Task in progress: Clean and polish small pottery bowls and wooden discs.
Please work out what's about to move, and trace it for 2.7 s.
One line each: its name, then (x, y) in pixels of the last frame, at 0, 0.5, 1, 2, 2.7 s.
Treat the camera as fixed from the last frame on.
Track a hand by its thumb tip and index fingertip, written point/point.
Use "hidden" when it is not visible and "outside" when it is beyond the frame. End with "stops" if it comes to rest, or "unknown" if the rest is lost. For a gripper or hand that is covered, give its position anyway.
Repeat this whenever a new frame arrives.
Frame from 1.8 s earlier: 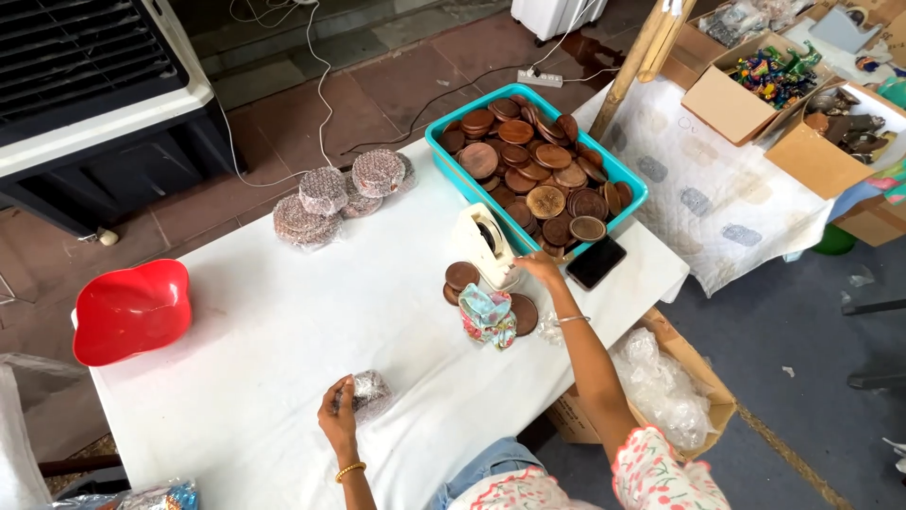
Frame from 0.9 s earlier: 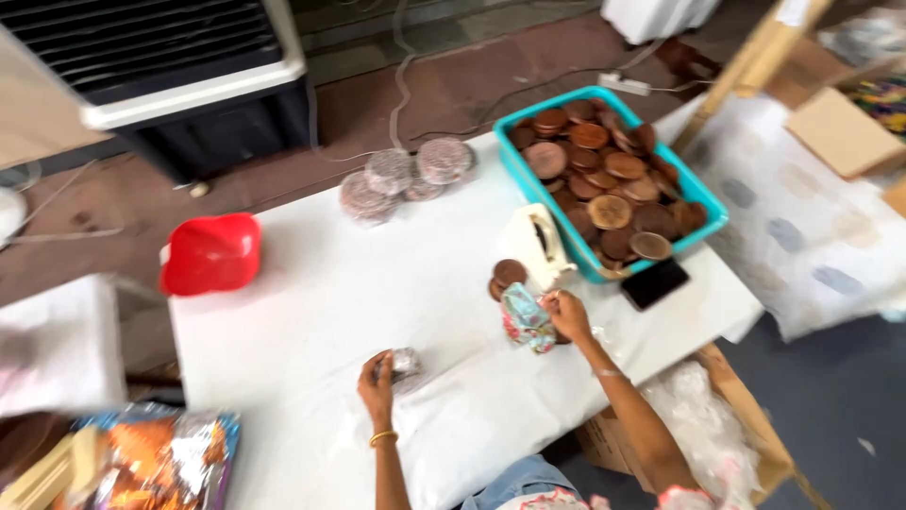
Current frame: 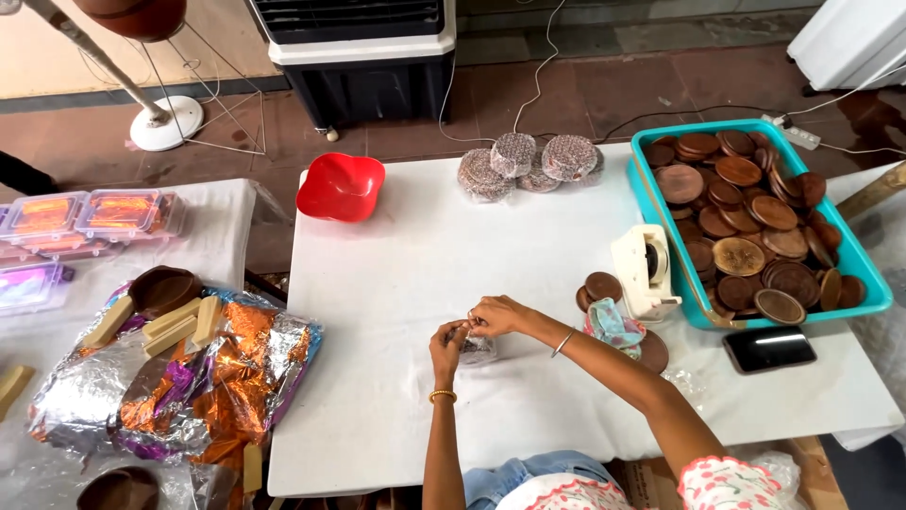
bubble-wrapped round bundle: (477, 346) (478, 346) (476, 345) (470, 347) (478, 314)
left hand: (465, 325)/(464, 323) (467, 330)/(469, 327) (464, 333)/(468, 330) (462, 375)/(438, 340) (470, 327)/(470, 316)
right hand: (475, 334)/(481, 329) (475, 336)/(492, 306) (476, 325)/(483, 324) (479, 357)/(493, 340) (504, 332)/(500, 320)

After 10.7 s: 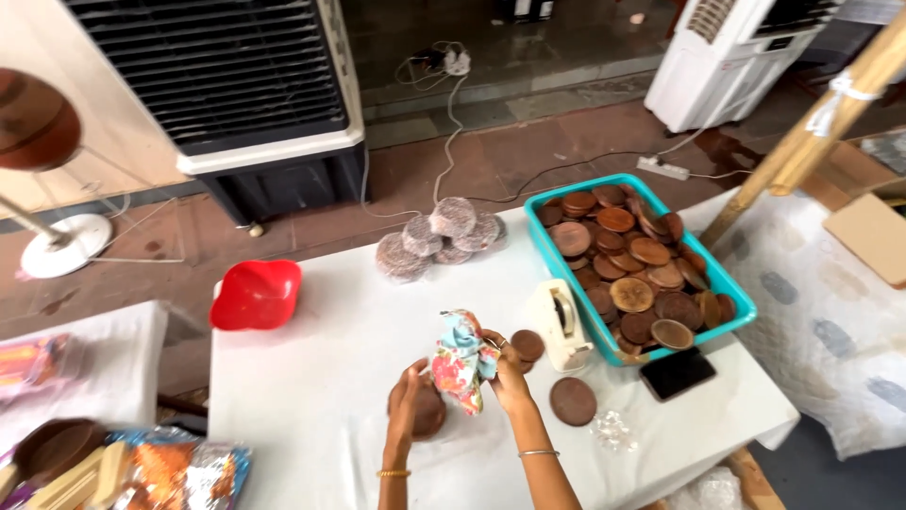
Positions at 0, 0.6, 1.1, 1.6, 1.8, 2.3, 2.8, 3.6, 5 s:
light blue floral cloth: (462, 361) (429, 397) (453, 372) (422, 372) (437, 404) (434, 405) (445, 425) (452, 434) (533, 435)
left hand: (418, 371)/(424, 363) (412, 374)/(410, 374) (430, 410)/(426, 397) (439, 388)/(424, 366) (436, 385)/(427, 380) (404, 371)/(405, 376) (445, 400)/(427, 383) (344, 393)/(341, 394) (394, 438)/(397, 415)
right hand: (482, 349)/(479, 334) (440, 360)/(428, 350) (459, 346)/(456, 348) (440, 375)/(436, 365) (450, 368)/(443, 358) (436, 374)/(441, 375) (433, 379)/(435, 381) (535, 419)/(540, 411) (647, 393)/(650, 389)

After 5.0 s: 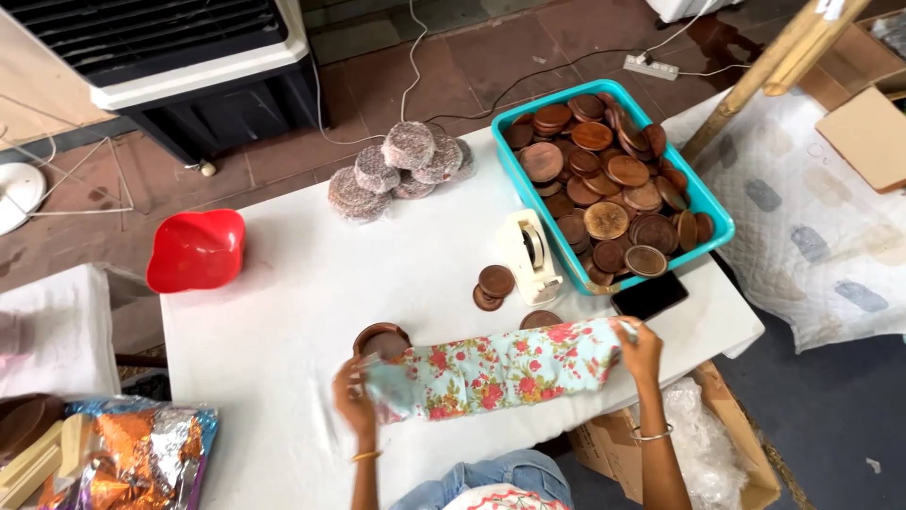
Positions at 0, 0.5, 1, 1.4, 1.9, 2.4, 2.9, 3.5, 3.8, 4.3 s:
light blue floral cloth: (495, 371) (450, 430) (431, 417) (443, 410) (452, 426) (477, 429) (482, 385) (518, 349) (541, 380) (537, 390)
left hand: (359, 384)/(360, 363) (293, 411)/(308, 406) (370, 385)/(366, 366) (360, 379)/(367, 370) (393, 375)/(395, 363) (469, 418)/(461, 394) (469, 434)/(471, 420) (515, 443)/(499, 437) (490, 430)/(488, 438) (452, 406)/(449, 403)
right hand: (608, 323)/(611, 319) (571, 332)/(567, 325) (401, 368)/(396, 364) (401, 364)/(396, 360) (396, 388)/(387, 384) (395, 362)/(394, 355) (427, 312)/(430, 305) (523, 259)/(528, 255) (561, 265)/(563, 259) (613, 295)/(619, 292)

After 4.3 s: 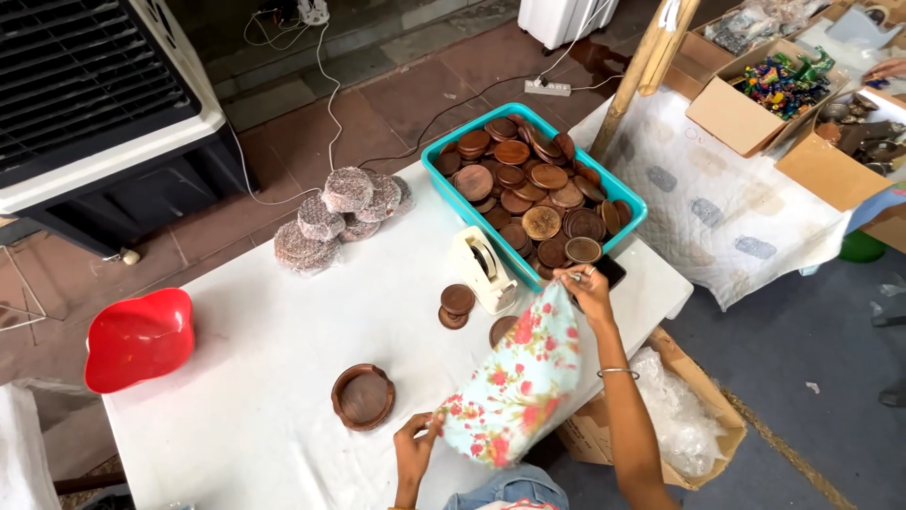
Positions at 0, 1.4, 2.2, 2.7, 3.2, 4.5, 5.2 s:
light blue floral cloth: (517, 380) (581, 379) (497, 374) (415, 340) (400, 373) (384, 371) (386, 390)
left hand: (441, 417)/(438, 415) (537, 372)/(535, 372) (480, 384)/(480, 356) (396, 356)/(392, 358) (397, 376)/(373, 359) (371, 368)/(344, 362) (367, 386)/(362, 383)
right hand: (563, 275)/(567, 272) (621, 358)/(634, 354) (489, 331)/(486, 320) (426, 316)/(432, 304) (398, 348)/(393, 337) (390, 345)/(385, 347) (390, 397)/(384, 389)

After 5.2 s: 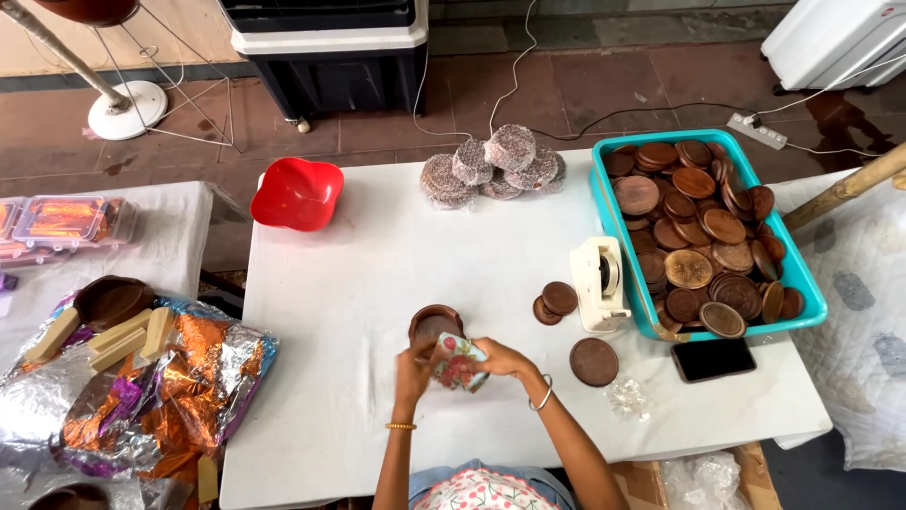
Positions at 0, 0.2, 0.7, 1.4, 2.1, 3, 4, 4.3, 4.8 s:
light blue floral cloth: (459, 363) (472, 351) (434, 348) (435, 349) (450, 356) (446, 337) (452, 337) (450, 329) (457, 325)
small brown wooden bowl: (435, 330) (435, 330) (453, 334) (456, 340) (459, 337) (448, 335) (449, 334) (451, 337) (456, 330)
left hand: (445, 350)/(442, 345) (412, 340)/(399, 339) (434, 361)/(424, 345) (447, 383)/(424, 346) (457, 374)/(426, 316) (465, 362)/(421, 326) (469, 365)/(419, 326) (468, 365)/(419, 326) (460, 364)/(423, 328)
right hand: (459, 372)/(455, 359) (476, 356)/(476, 335) (442, 366)/(439, 338) (432, 363)/(441, 352) (447, 365)/(449, 348) (453, 352)/(439, 346) (456, 350)/(451, 347) (453, 338)/(444, 330) (456, 343)/(455, 341)

